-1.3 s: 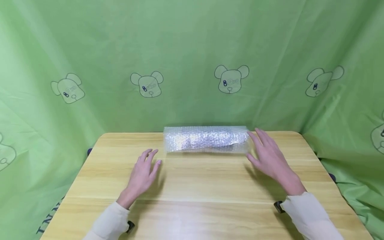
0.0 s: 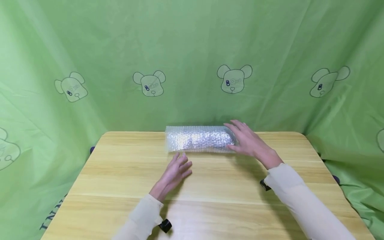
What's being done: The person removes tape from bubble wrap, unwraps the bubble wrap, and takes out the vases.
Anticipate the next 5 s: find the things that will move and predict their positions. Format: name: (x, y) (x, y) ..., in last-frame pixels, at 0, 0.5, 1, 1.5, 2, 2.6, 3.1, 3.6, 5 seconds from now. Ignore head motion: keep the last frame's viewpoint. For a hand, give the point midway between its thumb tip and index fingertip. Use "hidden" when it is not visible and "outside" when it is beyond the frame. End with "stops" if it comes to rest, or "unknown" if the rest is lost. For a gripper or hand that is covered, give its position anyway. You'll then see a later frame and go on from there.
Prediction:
clear bubble wrap sheet: (208, 139) (208, 139) (208, 139) (207, 139) (207, 139) (207, 140) (207, 146) (207, 150) (210, 161)
ribbed tinted glass vase: (211, 139) (211, 140) (210, 140) (210, 140) (210, 139) (210, 141) (209, 147) (209, 151) (209, 163)
left hand: (191, 153) (197, 149) (199, 146) (201, 146) stops
right hand: (234, 135) (232, 135) (231, 137) (230, 138) (231, 137) (231, 139) (229, 143) (230, 147) (228, 163)

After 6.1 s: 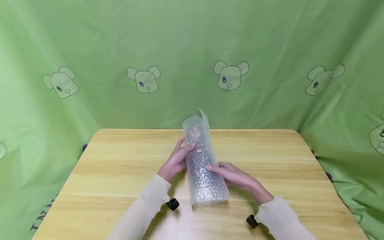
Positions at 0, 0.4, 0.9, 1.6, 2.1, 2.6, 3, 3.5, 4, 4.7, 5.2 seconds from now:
left hand: (200, 139) (202, 139) (201, 140) (199, 145) (203, 147) stops
right hand: (218, 167) (219, 167) (220, 167) (226, 149) (215, 145) (210, 150) (208, 151) (208, 152) (213, 151) (217, 152) (222, 153)

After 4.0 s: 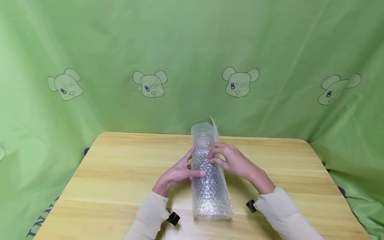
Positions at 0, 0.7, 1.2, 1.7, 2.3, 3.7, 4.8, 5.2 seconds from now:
clear bubble wrap sheet: (209, 173) (207, 172) (207, 172) (211, 172) (215, 172) stops
right hand: (219, 160) (224, 162) (229, 163) (239, 162) (258, 166) (259, 171) (241, 162) (236, 167)

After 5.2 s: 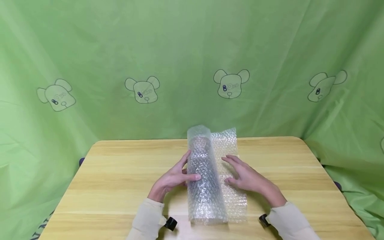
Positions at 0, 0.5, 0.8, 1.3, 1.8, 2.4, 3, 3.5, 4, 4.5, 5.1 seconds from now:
clear bubble wrap sheet: (214, 176) (213, 176) (212, 176) (210, 177) (210, 176) (212, 176) (211, 176) (210, 175) (201, 176) (192, 177) (186, 178)
left hand: (203, 162) (200, 162) (197, 163) (193, 165) (211, 170) (221, 181) (215, 178) (205, 171) (179, 171) (158, 176) (135, 172)
right hand: (233, 168) (233, 175) stops

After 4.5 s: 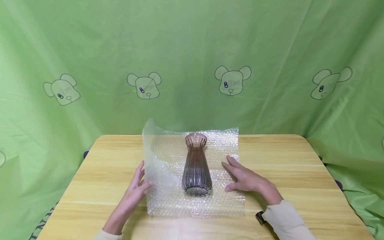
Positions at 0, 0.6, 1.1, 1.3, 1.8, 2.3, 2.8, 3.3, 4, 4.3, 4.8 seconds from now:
clear bubble wrap sheet: (192, 172) (186, 173) stops
left hand: (158, 170) (137, 166) (135, 163) (152, 164) (167, 157) (169, 167) unknown

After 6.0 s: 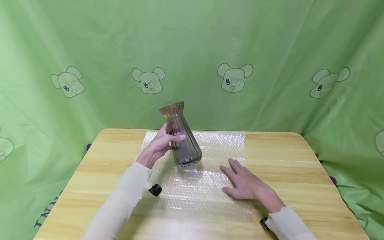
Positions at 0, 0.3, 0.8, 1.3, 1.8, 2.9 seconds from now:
clear bubble wrap sheet: (191, 173) (194, 176) (194, 179) (195, 183) (196, 185) (197, 189)
ribbed tinted glass vase: (181, 135) (181, 128) (184, 119) (192, 115) (196, 115) (196, 119)
left hand: (190, 129) (190, 122) (194, 116) (201, 114) (205, 115) (206, 119)
right hand: (231, 176) (233, 179) (234, 181) (235, 186) (236, 190) (238, 194)

